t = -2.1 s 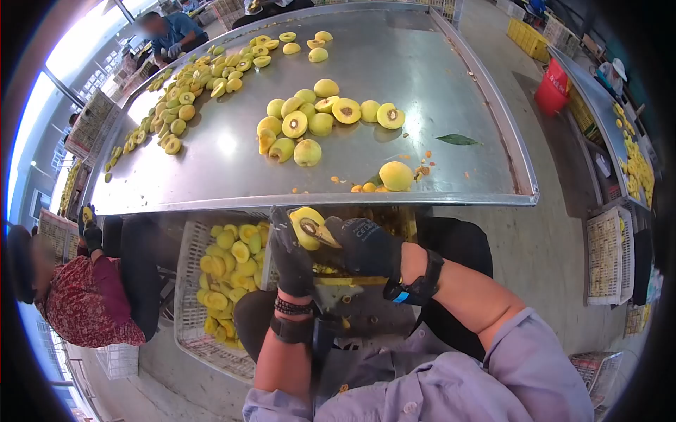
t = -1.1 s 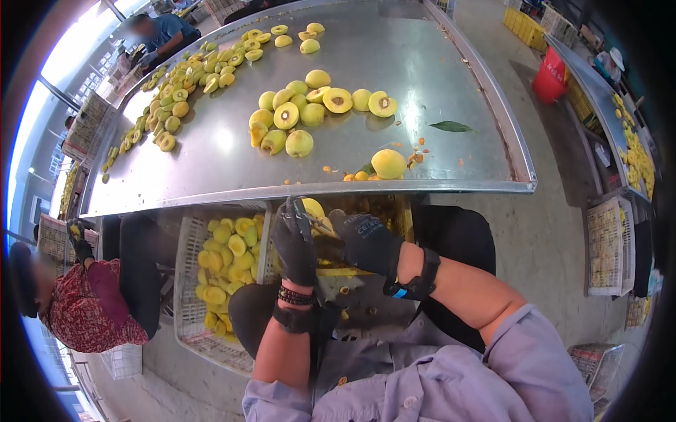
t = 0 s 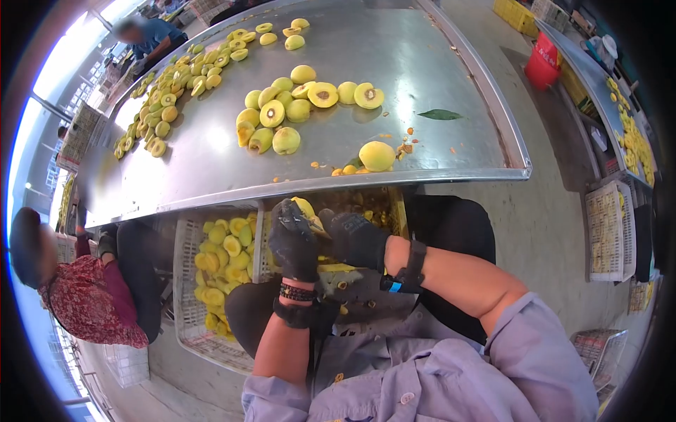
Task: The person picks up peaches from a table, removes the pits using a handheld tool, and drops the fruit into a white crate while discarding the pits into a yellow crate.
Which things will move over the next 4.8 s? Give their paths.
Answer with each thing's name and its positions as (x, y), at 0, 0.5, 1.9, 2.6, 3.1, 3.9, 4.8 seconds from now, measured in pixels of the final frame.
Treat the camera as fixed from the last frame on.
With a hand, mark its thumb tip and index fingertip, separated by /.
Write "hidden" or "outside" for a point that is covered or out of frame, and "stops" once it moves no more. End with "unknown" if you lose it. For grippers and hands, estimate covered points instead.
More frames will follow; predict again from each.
wooden-handled pitting tool: (319, 228) (322, 225) (305, 230) (308, 235) stops
yellow peach half: (303, 210) (308, 209) (304, 213) (304, 216) (306, 216) (276, 224) hidden
left hand: (295, 214)/(287, 199) (296, 210)/(293, 199) (294, 209)/(290, 198) (292, 214)/(290, 201) (292, 207)/(295, 206) (255, 215)/(266, 211) (243, 192)/(237, 177)
right hand: (325, 246)/(322, 223) (322, 244)/(320, 222) (303, 255)/(296, 243) (308, 260)/(292, 245) (308, 260)/(296, 248) (308, 255)/(303, 237) (312, 257)/(310, 233)

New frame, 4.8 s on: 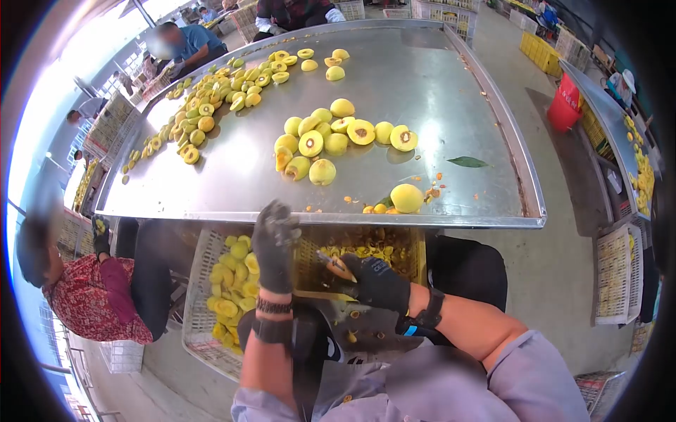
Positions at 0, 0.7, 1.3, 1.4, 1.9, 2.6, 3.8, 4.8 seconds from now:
wooden-handled pitting tool: (339, 268) (399, 212) (345, 232) (341, 233) (339, 248) (341, 253) (338, 262) (342, 268)
yellow-green peach half: (322, 172) (325, 166) (327, 225) (324, 227) (324, 234) (328, 237) (332, 238) (337, 241)
left hand: (282, 218)/(276, 202) (310, 152)/(327, 154) (317, 227)/(320, 209) (311, 226)/(316, 209) (314, 237)/(304, 217) (316, 232)/(307, 217) (321, 237)/(316, 221) (325, 242)/(323, 233)
right hand: (339, 287)/(340, 265) (388, 227)/(395, 209) (350, 256)/(352, 225) (345, 257)/(347, 230) (341, 269)/(342, 243) (346, 272)/(345, 250) (336, 280)/(333, 276) (339, 282)/(333, 268)

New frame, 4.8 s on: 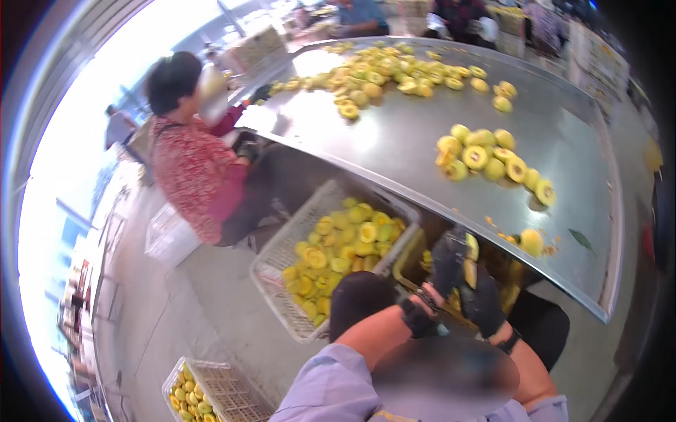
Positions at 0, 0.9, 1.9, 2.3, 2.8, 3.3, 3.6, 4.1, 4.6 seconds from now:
wooden-handled pitting tool: (470, 272) (464, 295) (493, 269) (500, 264) (524, 244) (489, 262) (476, 268) (470, 288) (472, 281)
yellow-green peach half: (470, 248) (437, 239) hidden hidden hidden hidden hidden hidden hidden
greenish peach half: (455, 170) (455, 170) (455, 188) (455, 195) (486, 187) (470, 236) (462, 248) (451, 237) (451, 243)
left hand: (462, 244)/(462, 236) (418, 225)/(438, 229) (477, 174)/(467, 157) (467, 186)/(454, 181) (485, 165)/(493, 176) (465, 222)/(467, 207) (454, 238)/(459, 219) (449, 226)/(446, 215) (447, 225)/(450, 222)
right hand: (461, 282)/(463, 268) (464, 308)/(468, 298) (489, 283)/(495, 266) (495, 278)/(501, 265) (516, 252)/(523, 236) (483, 281)/(495, 256) (478, 284)/(484, 263) (472, 293)/(473, 284) (471, 290)/(474, 273)

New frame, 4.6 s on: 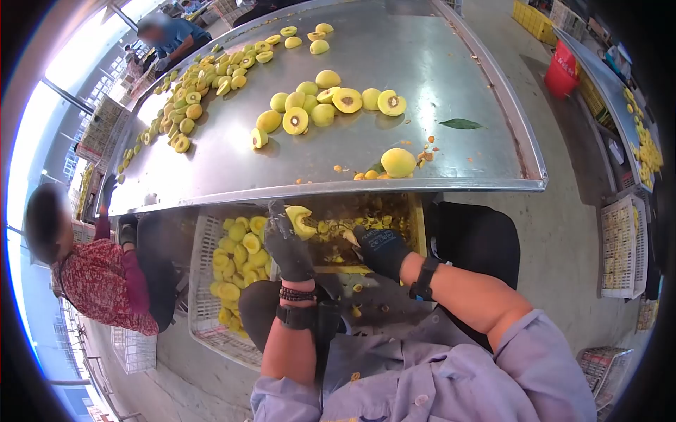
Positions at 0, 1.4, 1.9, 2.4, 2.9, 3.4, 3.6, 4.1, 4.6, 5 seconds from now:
wooden-handled pitting tool: (352, 239) (338, 231) (342, 218) (329, 226) (332, 232) (337, 237) (339, 232) (354, 242) (346, 222) (357, 229)
greenish peach half: (300, 222) (315, 219) (308, 218) (312, 217) (318, 217) (328, 220) (327, 211) (278, 216) (300, 211) hidden
left hand: (281, 210)/(287, 202) (300, 210)/(309, 199) (293, 219)/(304, 204) (305, 224)/(300, 206) (307, 221)/(301, 205) (314, 218)/(311, 204) (315, 214)/(321, 200) (279, 220)/(276, 208) (307, 221)/(293, 198) (233, 204)/(216, 197)
right hand: (356, 249)/(350, 230) (338, 250)/(337, 230) (336, 235)/(335, 216) (337, 246)/(337, 221) (334, 251)/(324, 235) (336, 256)/(332, 251) (341, 253)/(340, 253) (357, 251)/(353, 238) (349, 235)/(347, 217) (356, 243)/(355, 227)

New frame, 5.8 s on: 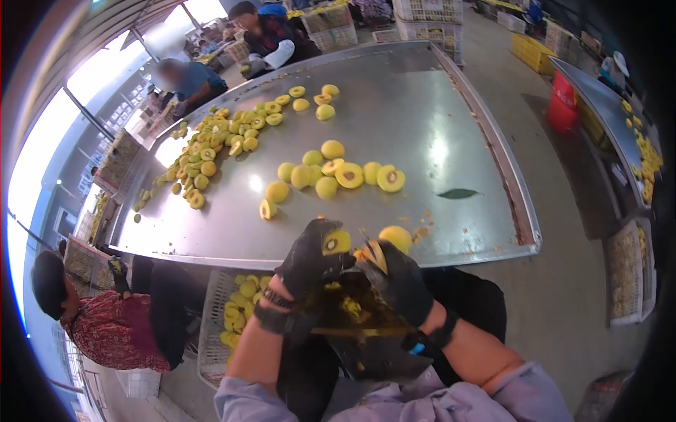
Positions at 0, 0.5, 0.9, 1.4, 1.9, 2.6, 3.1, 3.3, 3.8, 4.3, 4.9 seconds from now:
wooden-handled pitting tool: (375, 254) (336, 291) (329, 290) (333, 307) (337, 310) (348, 312) (349, 314) (348, 311) (350, 314) (351, 313) (338, 317)
yellow peach half: (336, 244) (308, 288) (312, 290) (320, 301) (323, 302) (340, 297) (343, 297) (342, 295) (342, 294) (344, 293) (335, 299)
left hand: (345, 259)/(336, 224) (289, 286)/(302, 269) (301, 290)/(306, 271) (312, 294)/(313, 276) (308, 294)/(314, 280) (327, 294)/(325, 279) (329, 291)/(332, 288) (329, 289)/(331, 286) (329, 292)/(324, 278) (335, 291)/(334, 279) (324, 299)/(327, 285)
right hand: (365, 266)/(370, 249) (324, 303)/(324, 289) (335, 307)/(334, 281) (338, 323)/(331, 303) (333, 328)/(327, 315) (348, 329)/(339, 315) (345, 331)/(340, 318) (348, 330)/(342, 321) (347, 331)/(340, 318) (349, 326)/(342, 325) (337, 333)/(332, 333)

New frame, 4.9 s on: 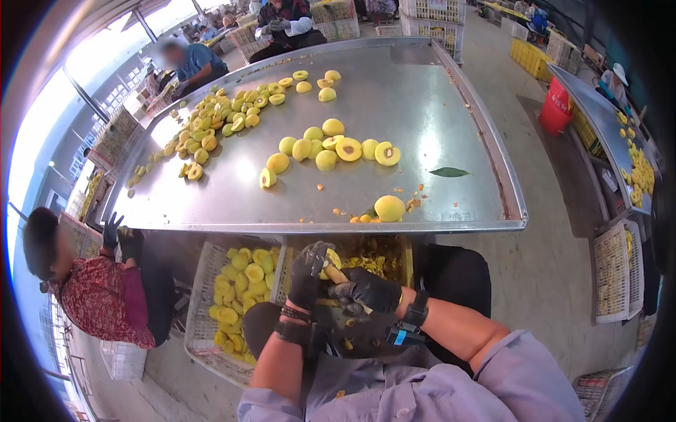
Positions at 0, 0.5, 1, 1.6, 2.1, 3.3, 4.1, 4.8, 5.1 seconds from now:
wooden-handled pitting tool: (336, 274) (338, 271) (340, 273) (351, 277) hidden (312, 275) (286, 293) (286, 323) (295, 307)
large yellow peach half: (390, 208) (390, 208) (390, 208) (390, 208) (394, 206) (295, 270) (299, 286) (296, 310) (303, 303)
left hand: (322, 259)/(325, 246) (325, 253)/(318, 239) (331, 254)/(324, 240) (239, 259)/(233, 253) (401, 212)/(385, 192) (270, 270)/(288, 260) (307, 296)/(285, 282) (307, 334)/(284, 315) (310, 330)/(288, 312)
right hand: (334, 289)/(329, 290) (337, 287)/(330, 275) (338, 290)/(332, 275) (351, 287)/(354, 275) (351, 298)/(342, 287) (316, 294)/(316, 267) (286, 305)/(279, 302) (288, 328)/(280, 330) (302, 317)/(293, 313)

